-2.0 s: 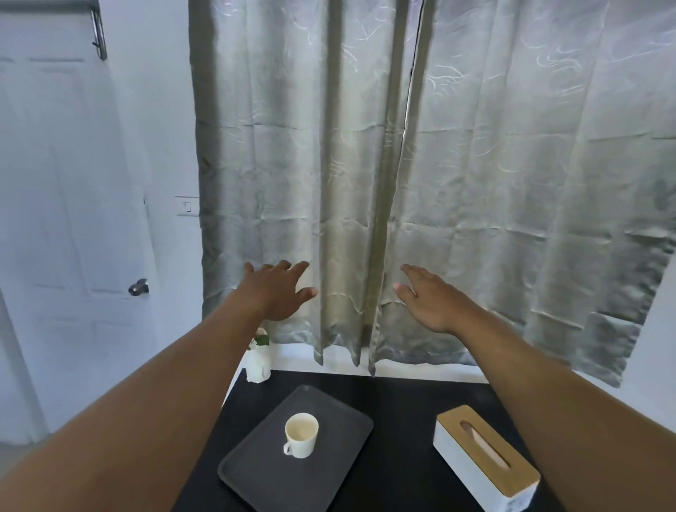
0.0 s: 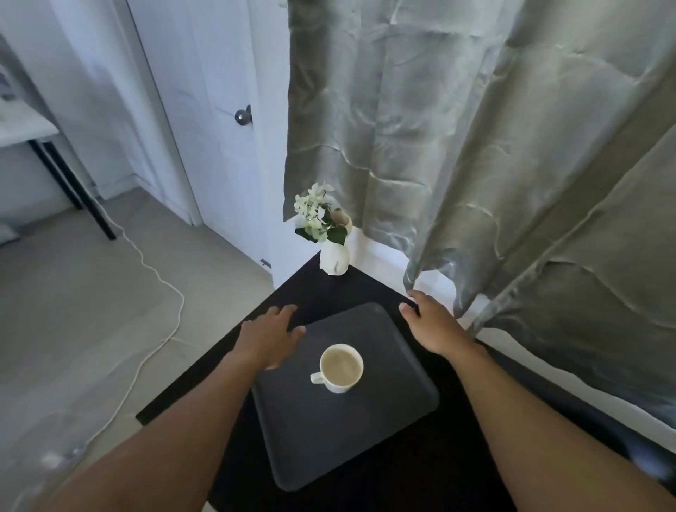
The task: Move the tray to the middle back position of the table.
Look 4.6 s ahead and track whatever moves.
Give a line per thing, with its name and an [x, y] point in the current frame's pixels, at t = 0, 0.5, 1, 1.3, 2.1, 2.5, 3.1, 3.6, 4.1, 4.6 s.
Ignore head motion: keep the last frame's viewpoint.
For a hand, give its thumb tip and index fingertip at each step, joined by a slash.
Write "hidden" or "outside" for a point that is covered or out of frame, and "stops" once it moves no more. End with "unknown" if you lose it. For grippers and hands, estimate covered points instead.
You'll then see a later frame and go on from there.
dark gray tray: [341, 391] [341, 391] [341, 391] [341, 387] [353, 390] [364, 375] [375, 365] [385, 348] [387, 344] [386, 339]
cream mug: [341, 368] [341, 368] [341, 368] [340, 370] [350, 375] [367, 359] [382, 352] [391, 336] [393, 333] [392, 329]
left hand: [303, 325]/[293, 303] [282, 370]/[263, 353] [267, 398]/[237, 388] [261, 407]/[247, 399] [261, 397]/[261, 391] [281, 348]/[279, 339] [312, 316]/[317, 311] [327, 301]/[332, 296] [331, 297]/[335, 291] [336, 301]/[334, 295]
right hand: [403, 302]/[409, 288] [392, 335]/[396, 324] [398, 354]/[404, 340] [403, 356]/[406, 341] [427, 369]/[427, 361] [448, 386]/[446, 384] [451, 409]/[446, 410] [458, 392]/[453, 394] [457, 387]/[459, 388] [455, 376]/[448, 381]

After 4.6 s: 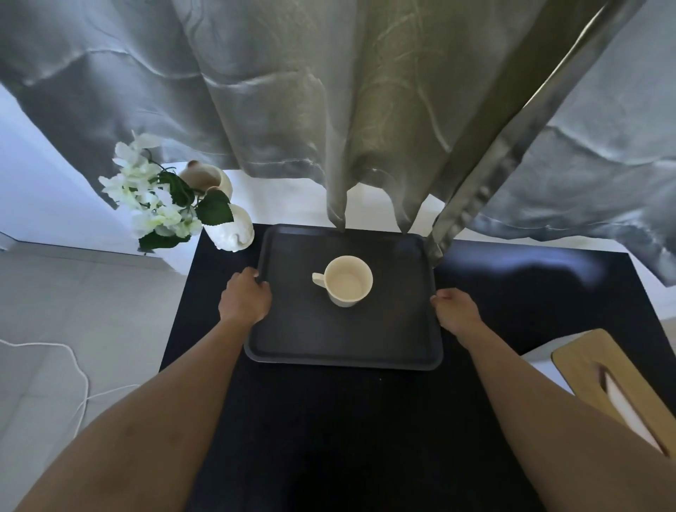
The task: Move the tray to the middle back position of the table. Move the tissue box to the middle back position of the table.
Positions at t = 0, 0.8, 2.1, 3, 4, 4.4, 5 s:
white tissue box with wooden lid: [607, 393] [607, 393] [616, 415] [597, 390] [536, 269] [523, 253] [517, 248]
left hand: [264, 283]/[257, 274] [431, 348]/[420, 333] [615, 377]/[581, 331] [575, 356]/[553, 356] [513, 259]/[479, 259] [505, 242]/[470, 244] [500, 233]/[467, 233]
right hand: [433, 297]/[428, 305] [572, 407]/[553, 401] [670, 463]/[668, 474] [664, 420]/[661, 419] [593, 264]/[586, 258] [574, 245]/[570, 240] [568, 236]/[561, 238]

